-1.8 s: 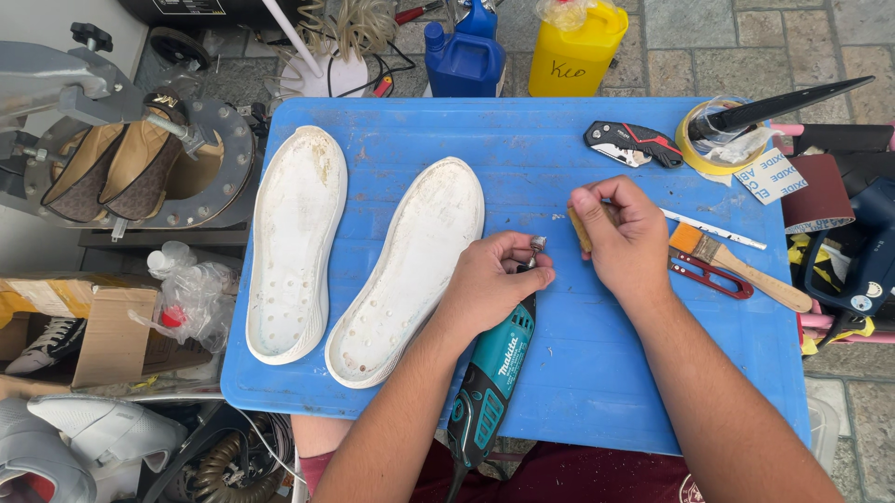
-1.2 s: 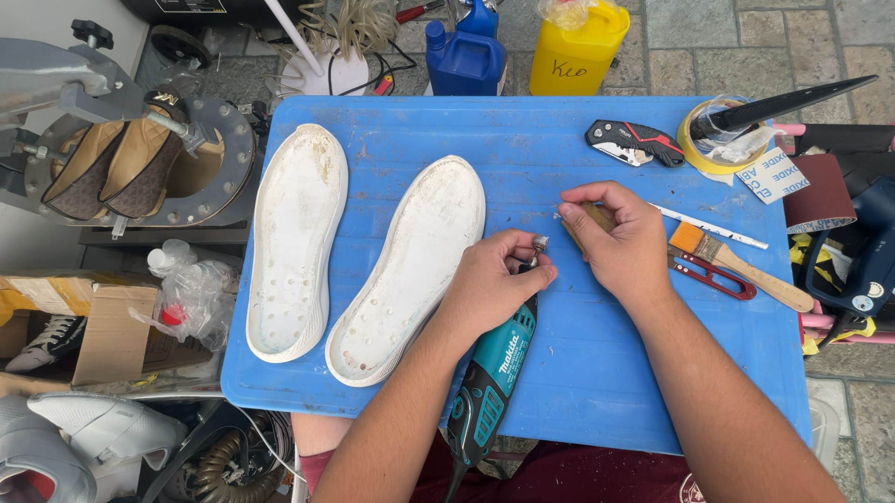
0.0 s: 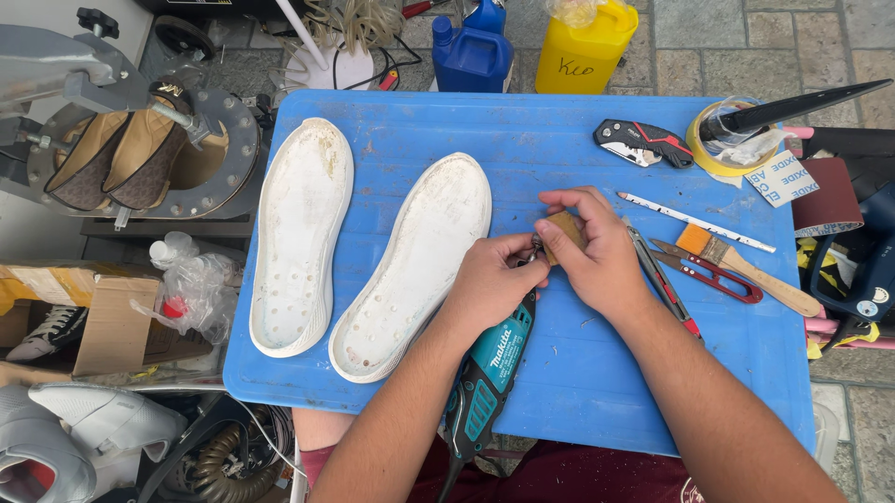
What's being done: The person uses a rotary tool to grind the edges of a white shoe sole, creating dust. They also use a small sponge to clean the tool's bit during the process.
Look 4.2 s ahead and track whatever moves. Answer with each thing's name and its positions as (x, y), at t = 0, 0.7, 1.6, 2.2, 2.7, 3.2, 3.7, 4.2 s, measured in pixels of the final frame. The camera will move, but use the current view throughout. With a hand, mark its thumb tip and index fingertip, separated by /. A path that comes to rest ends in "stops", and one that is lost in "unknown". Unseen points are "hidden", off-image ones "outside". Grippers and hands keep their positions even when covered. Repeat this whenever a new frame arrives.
small tan sponge block: (561, 233) (568, 224) (562, 244) (562, 247) (569, 230) (570, 229) (571, 228) (578, 226)
left hand: (548, 265)/(553, 255) (557, 284)/(555, 268) (552, 280)/(563, 251) (553, 279)/(562, 263) (559, 286)/(557, 273) (558, 286)/(563, 273) stops
right hand: (544, 226)/(545, 202) (566, 195)/(571, 204) (560, 219)/(553, 217) (548, 227)/(549, 230) (547, 211)/(565, 224) (552, 209)/(566, 222) (555, 204)/(568, 217) (561, 199)/(570, 213)

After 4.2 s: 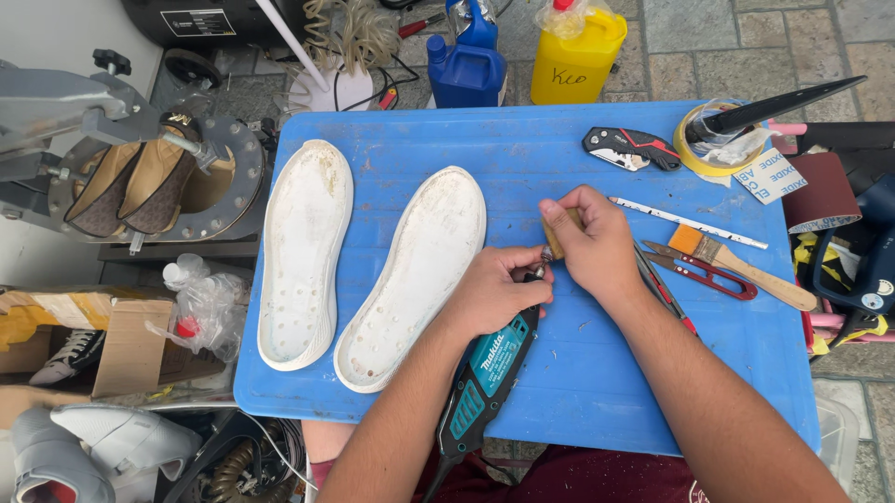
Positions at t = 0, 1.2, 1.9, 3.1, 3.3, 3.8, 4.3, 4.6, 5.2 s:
right hand: (545, 205)/(556, 217) (541, 231)/(551, 237) (551, 222)/(559, 228) (543, 213)/(558, 221) (555, 209)/(565, 217) (542, 221)/(554, 227) (538, 211)/(555, 221) (538, 222)/(555, 228) (544, 203)/(560, 212)

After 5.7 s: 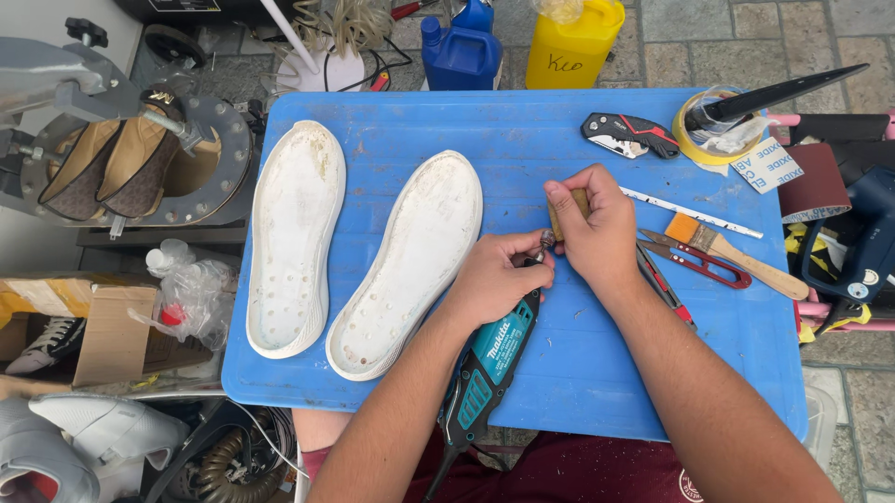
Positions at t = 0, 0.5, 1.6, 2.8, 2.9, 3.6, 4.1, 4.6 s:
teal Makita rotary tool: (499, 344) (497, 345) (500, 344) (501, 339) (501, 338) (505, 341) (513, 341) (519, 349)
small tan sponge block: (569, 211) (571, 224) (570, 220) (569, 222) (569, 222) (568, 219) (572, 208) (583, 195)
left hand: (551, 271)/(559, 260) (549, 273)/(559, 258) (557, 270)/(559, 244) (557, 268)/(558, 254) (557, 267)/(558, 254) (556, 264)/(560, 255) (561, 267)/(562, 252) (572, 274)/(570, 270)
right hand: (553, 191)/(563, 200) (552, 198)/(561, 204) (553, 208)/(558, 204) (552, 208)/(555, 207) (550, 212)/(554, 209) (544, 212)/(553, 214) (545, 199)/(558, 202) (558, 184)/(570, 189)

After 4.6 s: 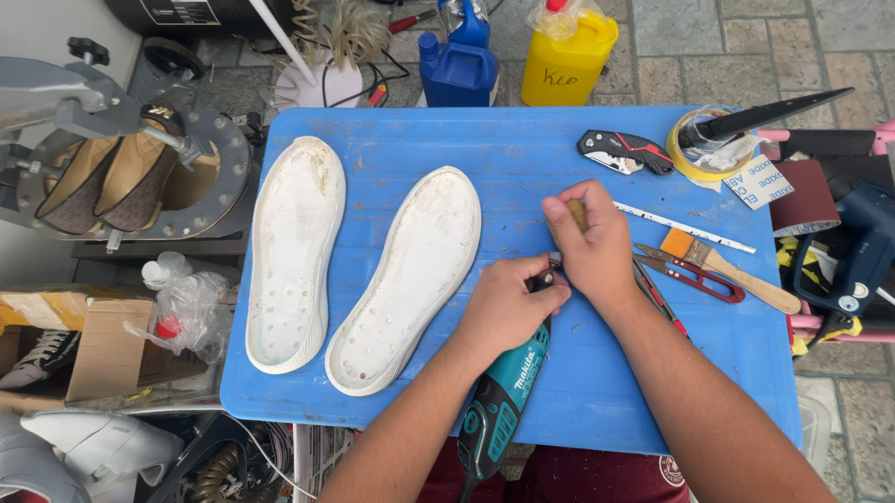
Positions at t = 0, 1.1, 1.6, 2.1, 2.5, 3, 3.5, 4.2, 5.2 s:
small tan sponge block: (575, 215) (565, 241) (564, 231) (563, 227) (563, 226) (567, 221) (563, 223) (559, 230) (565, 223)
right hand: (550, 205)/(562, 209) (540, 231)/(554, 237) (536, 219)/(553, 224) (537, 217)/(554, 220) (535, 217)/(554, 222) (547, 205)/(561, 214) (545, 204)/(558, 213) (535, 220)/(552, 227) (546, 203)/(559, 209)

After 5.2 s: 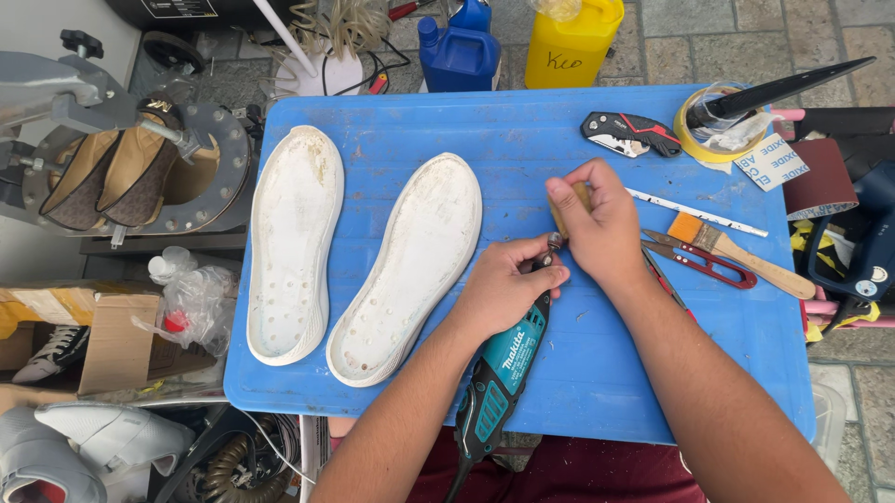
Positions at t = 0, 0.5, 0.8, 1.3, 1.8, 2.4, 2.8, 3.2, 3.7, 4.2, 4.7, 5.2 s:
small tan sponge block: (573, 205) (592, 222) (589, 230) (589, 231) (605, 217) (591, 223) (558, 227) (565, 234) (569, 231) (565, 236) (566, 232) (563, 222)
left hand: (565, 272)/(569, 259) (556, 271)/(556, 236) (561, 276)/(561, 233) (561, 274)/(554, 234) (552, 259)/(560, 240) (552, 271)/(560, 251) (545, 261)/(551, 258) (546, 265)/(548, 269) (552, 268)/(558, 268) (550, 269)/(550, 270) stops
right hand: (553, 185)/(566, 192) (557, 222)/(552, 214) (553, 238)/(558, 233) (580, 193)/(572, 207) (563, 209)/(582, 210) (587, 215)/(585, 195) (554, 224)/(545, 198) (541, 226)/(550, 219) (546, 217)/(555, 224) (532, 231)/(549, 233) (537, 223)/(550, 229) (532, 216)/(550, 225)

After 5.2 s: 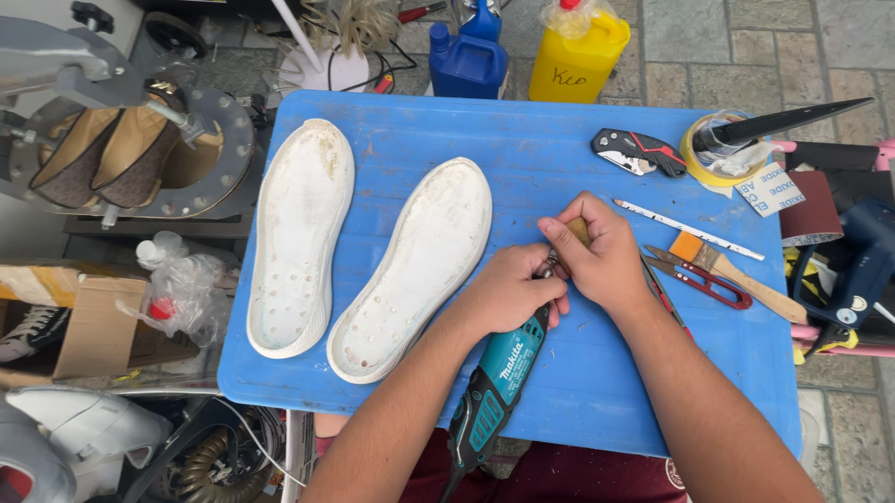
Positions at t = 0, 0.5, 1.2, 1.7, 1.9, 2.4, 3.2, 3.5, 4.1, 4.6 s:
teal Makita rotary tool: (510, 356) (513, 357) (514, 359) (517, 359) (516, 355) (517, 355) (517, 360) (520, 361) stops
left hand: (561, 283)/(561, 285) (562, 283)/(562, 283) (566, 285)/(567, 280) (574, 284)/(573, 279) (571, 282)/(569, 283) (573, 281)/(573, 284) (576, 284)/(576, 282) stops
right hand: (544, 225)/(560, 234) (547, 224)/(560, 234) (557, 199)/(569, 210) (558, 201)/(573, 210) (550, 231)/(563, 234) (549, 235)/(565, 236) (550, 220)/(566, 222) (545, 211)/(563, 218) (555, 226)/(571, 229) (553, 232)/(567, 238)

